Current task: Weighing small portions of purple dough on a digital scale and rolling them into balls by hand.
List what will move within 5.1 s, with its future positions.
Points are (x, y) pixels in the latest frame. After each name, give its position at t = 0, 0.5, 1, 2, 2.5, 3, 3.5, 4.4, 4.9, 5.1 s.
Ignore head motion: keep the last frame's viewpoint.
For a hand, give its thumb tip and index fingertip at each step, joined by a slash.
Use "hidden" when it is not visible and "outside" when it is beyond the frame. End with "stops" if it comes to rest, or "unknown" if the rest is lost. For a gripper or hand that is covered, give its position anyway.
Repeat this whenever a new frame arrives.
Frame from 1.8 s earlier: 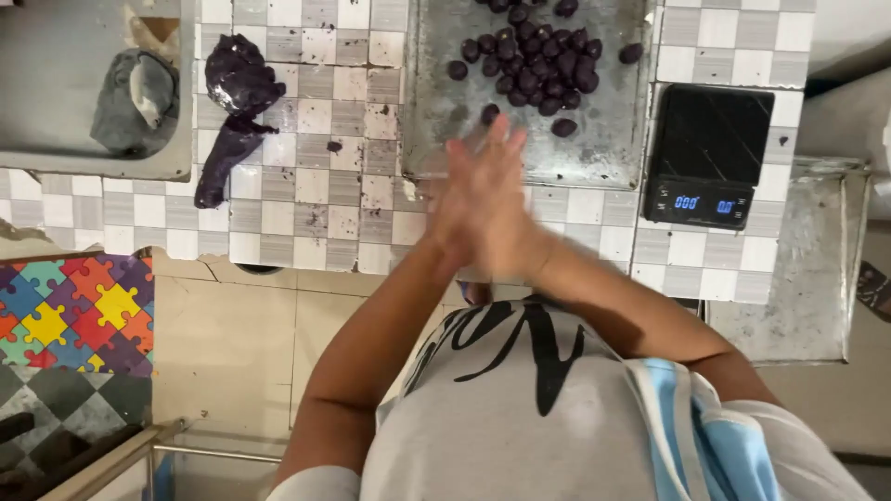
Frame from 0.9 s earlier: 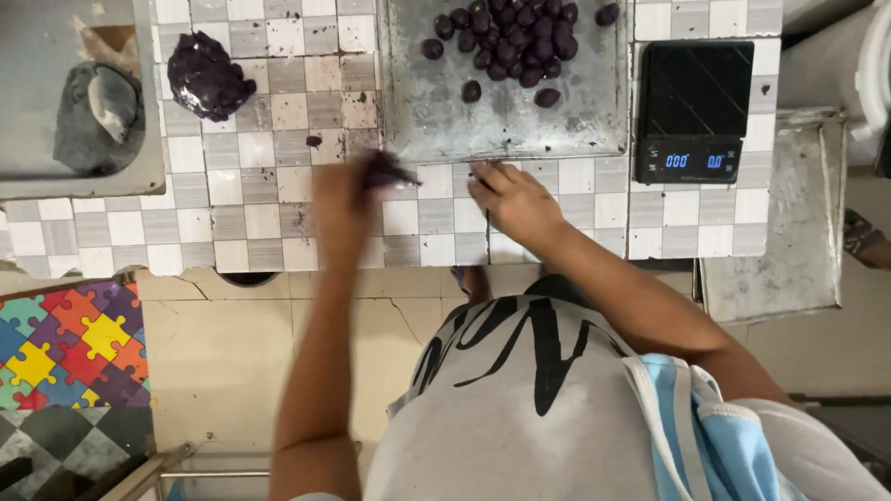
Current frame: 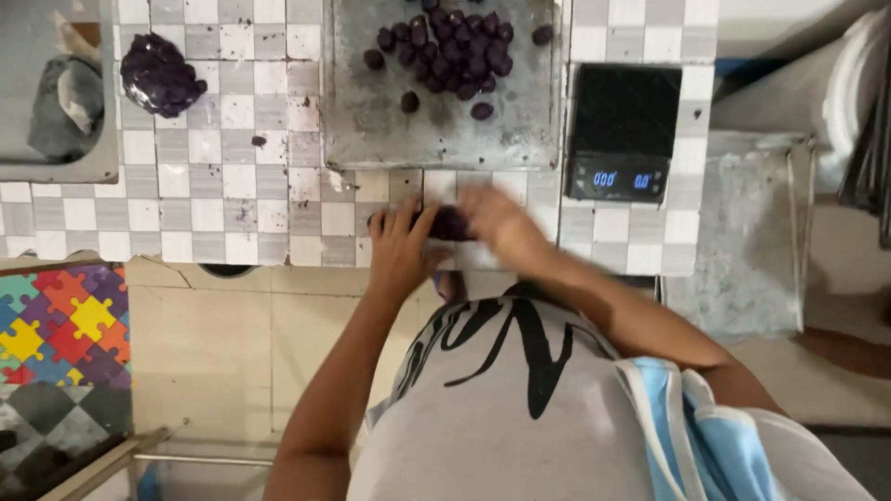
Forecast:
metal tray of purple dough balls: (443, 77) (443, 77) (443, 77) (442, 57) (369, 73) (390, 62) (409, 19) (416, 11) stops
long purple dough log: (429, 223) (470, 209) (469, 207) (471, 201) (471, 201) (471, 201) (471, 201) (480, 213) (459, 219) (447, 161)
left hand: (445, 247)/(439, 209) (477, 217)/(469, 173) (476, 216)/(467, 168) (358, 101)/(327, 85) (303, 163)/(305, 170) (417, 203)/(415, 213) (466, 138)/(467, 144) (459, 150)/(459, 141) (468, 248)/(459, 195) (459, 159)/(422, 93)
right hand: (462, 222)/(451, 211) (467, 236)/(477, 190) (470, 222)/(483, 172) (500, 188)/(546, 151) (490, 208)/(544, 162) (566, 20)/(608, 15) (516, 170)/(532, 118) (472, 244)/(496, 190) (466, 240)/(475, 188) (463, 143)/(499, 90)

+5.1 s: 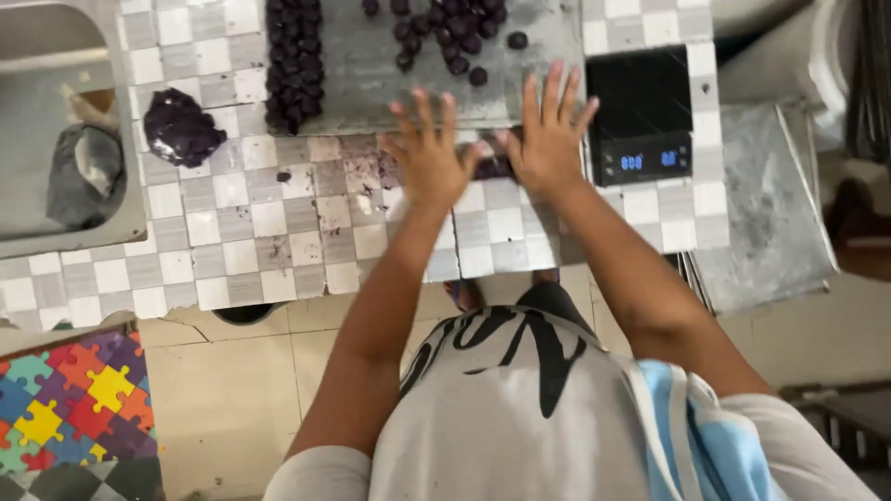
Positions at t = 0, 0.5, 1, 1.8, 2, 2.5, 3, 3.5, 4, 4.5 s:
long purple dough log: (484, 167) (486, 169) (494, 205) stops
large lump of purple dough: (181, 128) (181, 128) (184, 122) (355, 160) (378, 165) (377, 175) (377, 175) (377, 175) (378, 174) (384, 171)
left hand: (496, 164)/(454, 106) (472, 179)/(442, 130) (250, 151)/(152, 88) (361, 167)/(349, 130) (413, 192)/(385, 135) (381, 196)/(334, 169) (363, 232)/(313, 203) (272, 296)/(220, 265) (380, 214)/(337, 154) (365, 176)/(378, 154)
right hand: (495, 149)/(524, 94) (503, 155)/(522, 100) (486, 223)/(498, 165) (456, 104)/(479, 31) outside outside outside (350, 147)/(332, 147) (401, 129)/(399, 114) outside

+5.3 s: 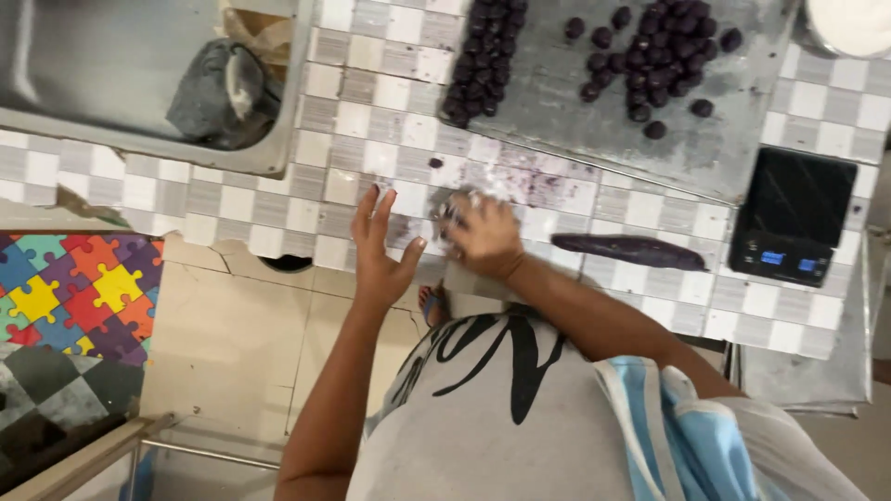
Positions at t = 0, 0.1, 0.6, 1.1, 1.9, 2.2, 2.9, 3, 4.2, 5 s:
large lump of purple dough: (466, 220) (459, 200) (495, 226) (465, 154) (483, 224) (469, 174) (472, 197) (475, 179) (472, 179) (482, 224)
left hand: (425, 237)/(393, 193) (411, 238)/(379, 196) (369, 256)/(347, 218) (371, 255)/(347, 217) (409, 245)/(391, 205) (430, 217)/(410, 174) (478, 189)/(457, 138) (471, 150)/(445, 99) (469, 143)/(440, 100) (474, 269)/(463, 212)
right hand: (440, 245)/(439, 224) (434, 226)/(433, 199) (460, 265)/(463, 221) (401, 163)/(418, 152) (430, 240)/(430, 196) (419, 194)/(429, 142) (478, 202)/(487, 154) (482, 174)/(498, 128) (477, 164)/(502, 113) (490, 268)/(490, 217)

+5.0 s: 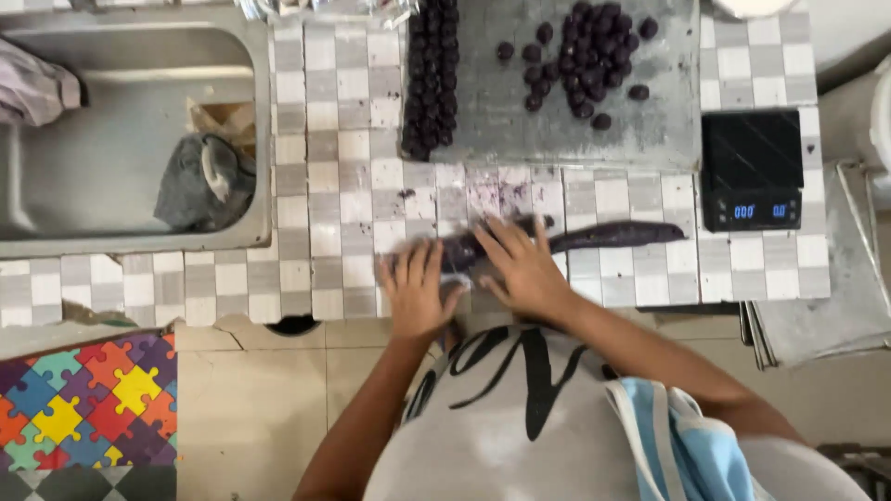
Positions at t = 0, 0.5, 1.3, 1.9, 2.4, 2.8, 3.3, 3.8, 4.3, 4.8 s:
large lump of purple dough: (464, 249) (447, 236) (489, 258) (486, 238) (489, 253) (484, 266) (483, 248) (488, 254) (481, 261) (490, 236)
short tapered chunk of purple dough: hidden hidden (350, 222) (350, 222) (347, 229) (364, 248) (367, 250) (420, 260) (365, 224) (351, 222)
left hand: (466, 293)/(442, 243) (418, 242)/(415, 227) (433, 249)/(394, 209) (484, 244)/(478, 207) (425, 248)/(392, 209) (404, 254)/(378, 221) (386, 257)/(373, 235) (434, 294)/(402, 249) (412, 249)/(375, 213) (503, 236)/(471, 186)
right hand: (481, 288)/(468, 241) (476, 245)/(467, 223) (449, 298)/(432, 251) (488, 263)/(480, 228) (473, 294)/(477, 233) (454, 313)/(447, 265) (451, 295)/(449, 242) (409, 276)/(404, 249) (464, 251)/(471, 201) (484, 234)/(500, 179)

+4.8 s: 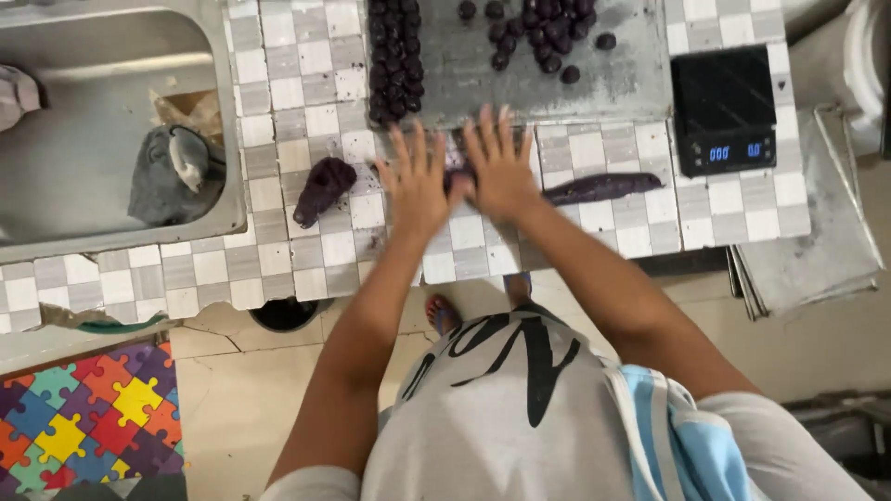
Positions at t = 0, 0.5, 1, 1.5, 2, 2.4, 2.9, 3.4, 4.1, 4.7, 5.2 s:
long purple dough log: (596, 188) (596, 188) (596, 188) (596, 188) (596, 188) (596, 188) (596, 188) (596, 188) (596, 167) (601, 170) (597, 199)
large lump of purple dough: (461, 182) (440, 203) (429, 178) (451, 184) (461, 179) (465, 186) (475, 213) (482, 202) (468, 173) (468, 173) (435, 164)
short tapered chunk of purple dough: (324, 189) (324, 189) (324, 189) (326, 173) (242, 217) (205, 248) hidden hidden hidden hidden hidden
left hand: (474, 181)/(437, 132) (405, 218)/(373, 181) (353, 244)/(322, 218) (347, 186)/(299, 145) (238, 219)/(231, 221) (128, 243)/(153, 239) (315, 202)/(274, 200) (465, 200)/(428, 159) (611, 144)/(579, 103) (604, 170)/(573, 126) (445, 185)/(428, 152)
right hand: (456, 183)/(467, 124) (422, 223)/(434, 200) (388, 203)/(407, 181) (404, 164)/(404, 113) (426, 205)/(426, 154) (433, 219)/(427, 169) (450, 267)/(441, 215) (480, 222)/(478, 173) (596, 150)/(587, 104) (610, 153)/(616, 103) (570, 212)/(567, 190)

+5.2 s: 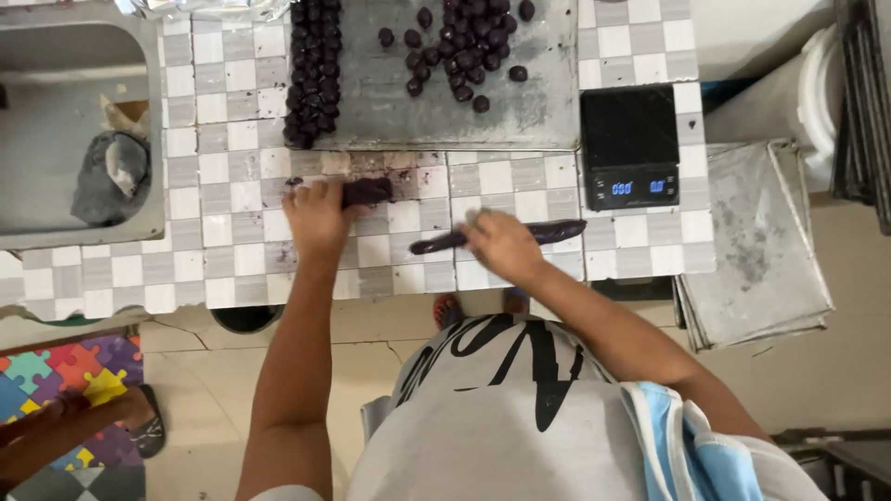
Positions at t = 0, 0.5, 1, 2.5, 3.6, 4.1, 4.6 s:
long purple dough log: (498, 235) (457, 245) (467, 241) (450, 239) (441, 239) (462, 237) (455, 235)
large lump of purple dough: (344, 193) (295, 193) stops
left hand: (357, 213)/(336, 182) (458, 259)/(440, 217) (459, 247)/(431, 202) (524, 239)/(524, 228) (522, 237)/(507, 229) (575, 239)/(569, 218) (530, 208)/(529, 202)
right hand: (461, 248)/(458, 226) (463, 268)/(458, 228) (502, 255)/(505, 200) (727, 137)/(689, 181) (559, 202)/(555, 197) (560, 224)/(547, 200) (658, 160)/(648, 172)

